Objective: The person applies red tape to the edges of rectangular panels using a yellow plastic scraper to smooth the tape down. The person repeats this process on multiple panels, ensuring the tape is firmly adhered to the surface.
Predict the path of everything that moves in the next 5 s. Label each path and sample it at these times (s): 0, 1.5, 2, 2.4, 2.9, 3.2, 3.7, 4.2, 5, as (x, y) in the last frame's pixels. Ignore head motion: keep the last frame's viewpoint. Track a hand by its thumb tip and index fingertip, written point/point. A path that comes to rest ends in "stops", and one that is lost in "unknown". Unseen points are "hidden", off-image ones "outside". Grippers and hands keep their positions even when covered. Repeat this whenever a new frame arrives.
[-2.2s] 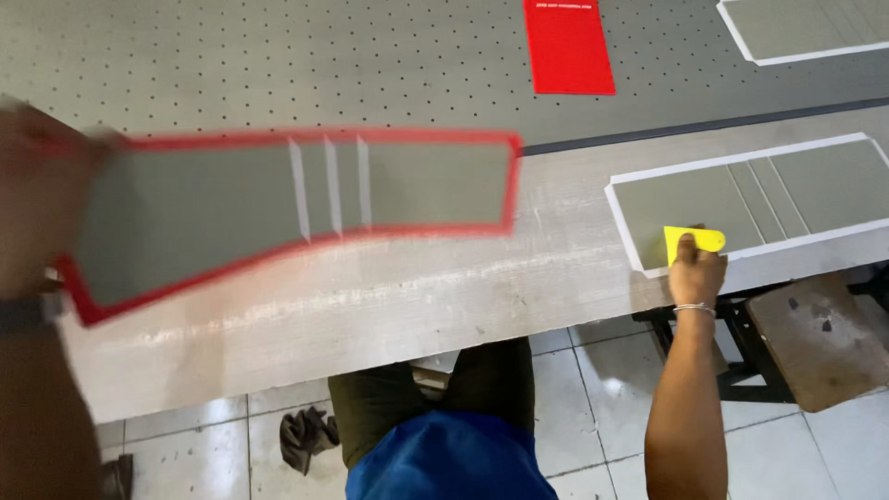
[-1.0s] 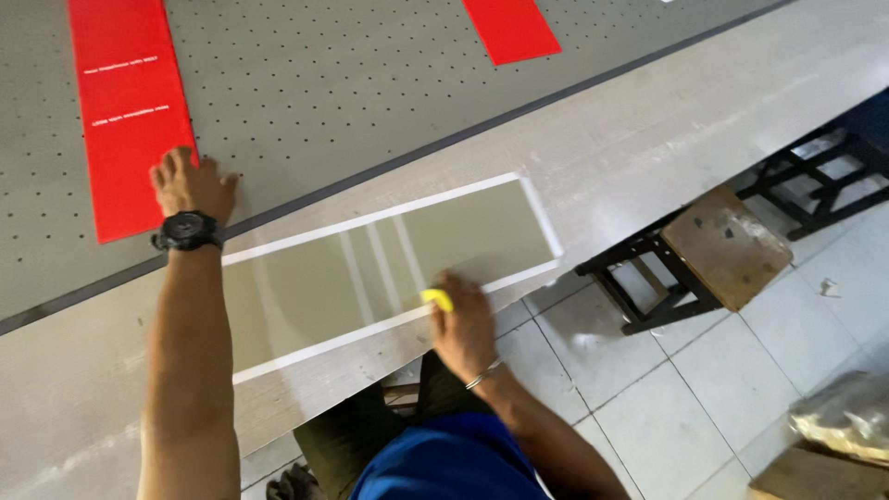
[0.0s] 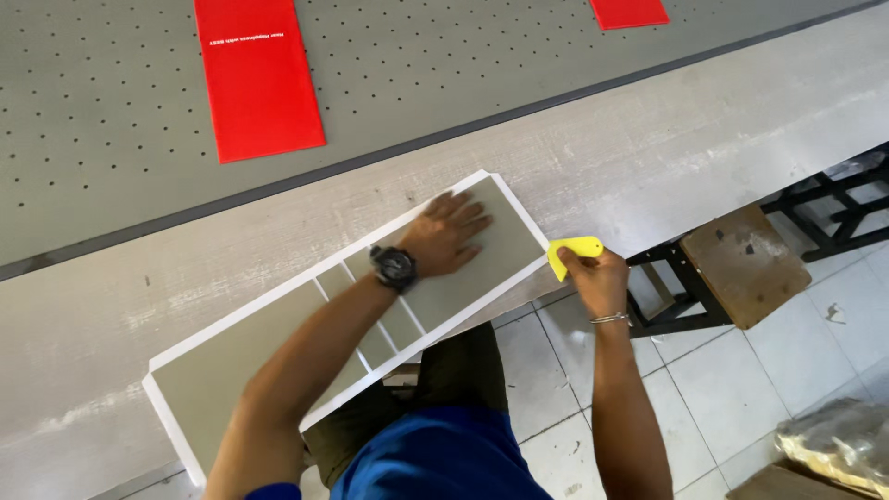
yellow plastic scraper: (571, 253) (523, 188) (564, 282) (572, 225) (511, 185) (515, 199) (507, 199) (491, 260) (423, 282)
grey panel with red cover: (354, 319) (356, 323) (352, 319) (324, 322) stops
left hand: (483, 248)/(492, 220) (484, 185)/(493, 180) (486, 196)/(493, 194) (439, 251)/(439, 220) (438, 279)/(404, 233) (437, 277)/(402, 227) (435, 277)/(408, 245) (434, 275)/(410, 248) (393, 303)/(380, 262)
right hand: (562, 253)/(570, 254) (513, 192)/(503, 185) (556, 282)/(546, 280) (567, 231)/(573, 228) (509, 189)/(509, 182) (512, 205)/(511, 197) (500, 203)/(501, 198) (503, 269)/(482, 262) (424, 284)/(406, 278)

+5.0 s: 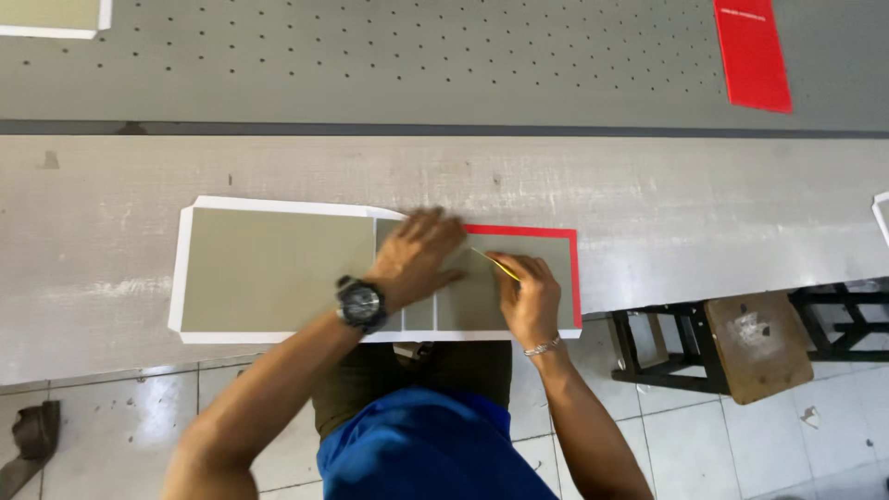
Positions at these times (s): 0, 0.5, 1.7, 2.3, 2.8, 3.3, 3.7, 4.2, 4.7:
yellow plastic scraper: (500, 265) (550, 203) (474, 221) (434, 258) (499, 204) (400, 209) (344, 246) (323, 217) (643, 217)
grey panel with red cover: (386, 275) (455, 263) (461, 266) (458, 266) (459, 269) (462, 265) (460, 267) (466, 269) (470, 269)
left hand: (461, 276)/(463, 234) (477, 256)/(461, 208) (429, 247)/(415, 191) (400, 256)/(384, 219) (381, 255)/(376, 227) (347, 241)/(336, 199) (336, 251)/(313, 213) (347, 278)/(310, 221) (437, 251)/(417, 203)
right hand: (500, 267)/(487, 256) (543, 206)/(540, 198) (475, 220)/(482, 226) (442, 264)/(421, 256) (506, 216)/(499, 199) (396, 212)/(396, 205) (360, 251)/(335, 248) (319, 220)/(314, 210) (646, 216)/(652, 220)

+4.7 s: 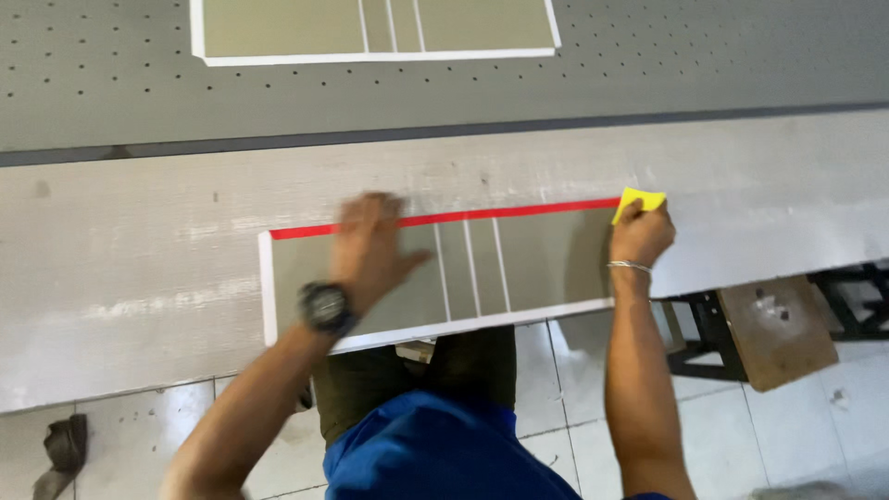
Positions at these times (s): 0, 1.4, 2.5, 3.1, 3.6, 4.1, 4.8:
yellow plastic scraper: (638, 203) (465, 61) (664, 159) (668, 235) (578, 291) (561, 293) (559, 290)
grey panel with red cover: (458, 269) (379, 279) (288, 301) (304, 288) (331, 323) stops
grey panel with white flaps: (381, 24) (521, 16) (690, 100) (737, 185) stops
left hand: (424, 253)/(399, 207) (351, 339)/(349, 340) (332, 294)/(324, 269) (460, 295)/(473, 254) (507, 266)/(529, 225) (510, 264)/(522, 230) (512, 263)/(522, 230)
right hand: (640, 201)/(647, 206) (484, 70)/(460, 35) (667, 169)/(675, 131) (672, 247)/(678, 231) (569, 286)/(580, 270) (557, 287)/(564, 281) (554, 283)/(561, 280)

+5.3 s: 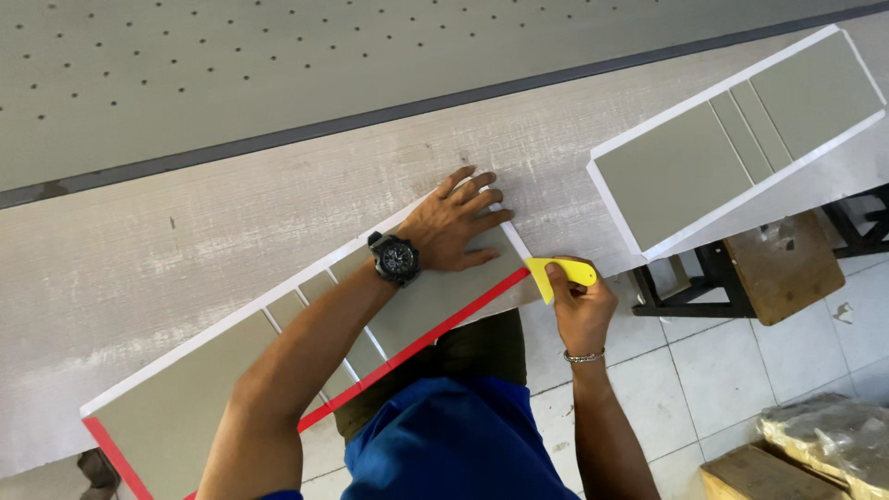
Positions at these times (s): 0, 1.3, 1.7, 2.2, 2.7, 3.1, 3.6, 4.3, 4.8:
yellow plastic scraper: (558, 274) (503, 192) (543, 280) (580, 212) (519, 170) (528, 228) (451, 216) (466, 159) (451, 223)
grey panel with red cover: (317, 340) (313, 344) (315, 341) (330, 332) (342, 283) (346, 271) (348, 271) (367, 265) (370, 267)
left hand: (499, 253)/(505, 216) (457, 177)/(474, 170) (467, 193)/(478, 198) (484, 223)/(479, 170) (481, 252)/(445, 202) (478, 245)/(456, 202) (450, 258)/(444, 223) (391, 247)/(360, 202) (379, 256)/(359, 218)
right hand: (553, 266)/(558, 263) (492, 191)/(485, 187) (541, 280)/(533, 273) (575, 212)/(581, 204) (515, 184)/(516, 174) (542, 238)/(522, 234) (462, 230)/(449, 211) (461, 167)/(457, 156) (459, 224)/(443, 222)

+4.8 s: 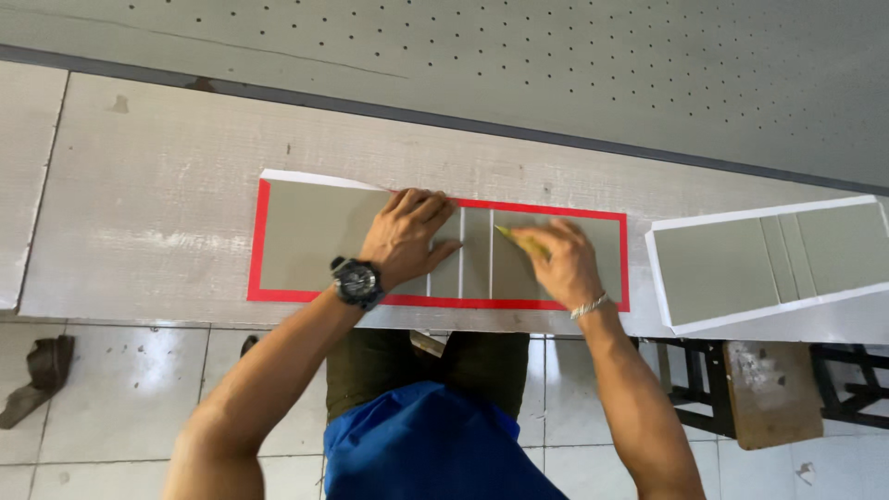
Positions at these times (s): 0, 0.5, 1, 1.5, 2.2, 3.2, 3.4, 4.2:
yellow plastic scraper: (524, 240) (541, 231) (448, 212) (423, 196) (472, 208) hidden hidden (333, 238)
left hand: (456, 245)/(453, 206) (444, 242)/(443, 209) (438, 229)/(441, 211) (391, 233)/(375, 196) (370, 242)/(364, 204) (333, 216)/(344, 200) (314, 216)/(314, 187) (284, 209)/(290, 210)
right hand: (530, 243)/(518, 237) (538, 236)/(542, 227) (456, 224)/(447, 201) (430, 198)/(411, 189) (473, 220)/(470, 197) unknown

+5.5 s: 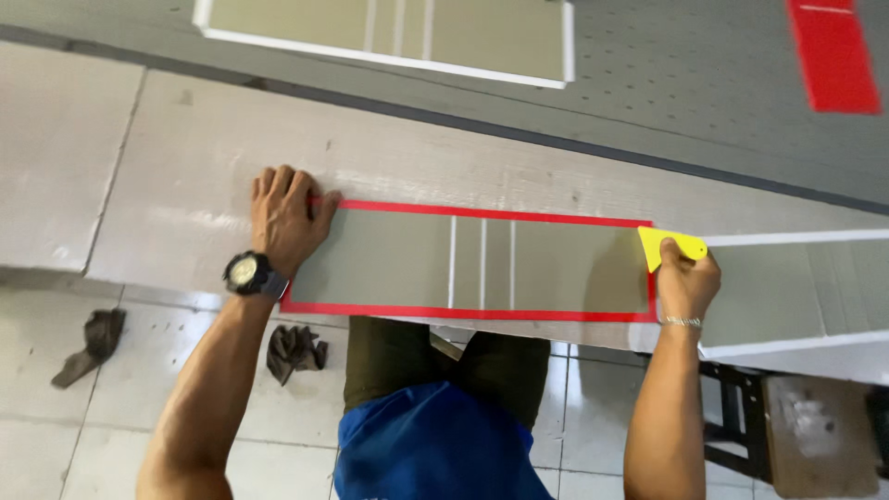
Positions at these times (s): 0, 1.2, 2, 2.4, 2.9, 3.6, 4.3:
yellow plastic scraper: (668, 246) (686, 298) (881, 110) (547, 85) (837, 265) (585, 270) (719, 361)
grey panel with red cover: (469, 262) (489, 276) outside outside outside stops
grey panel with white flaps: (813, 289) (813, 289) (813, 289) (813, 289) (824, 290) (569, 255) (473, 270)
left hand: (340, 194)/(311, 197) (341, 178)/(330, 177) (285, 178)/(283, 165) (288, 177)/(282, 164) (305, 185)/(299, 169) (480, 274)/(496, 252) (458, 280)/(450, 271)
right hand: (668, 244)/(678, 244) (692, 293)/(695, 294) outside (547, 85)/(547, 80) (851, 253)/(855, 264) (589, 266)/(603, 237) (716, 357)/(724, 352)

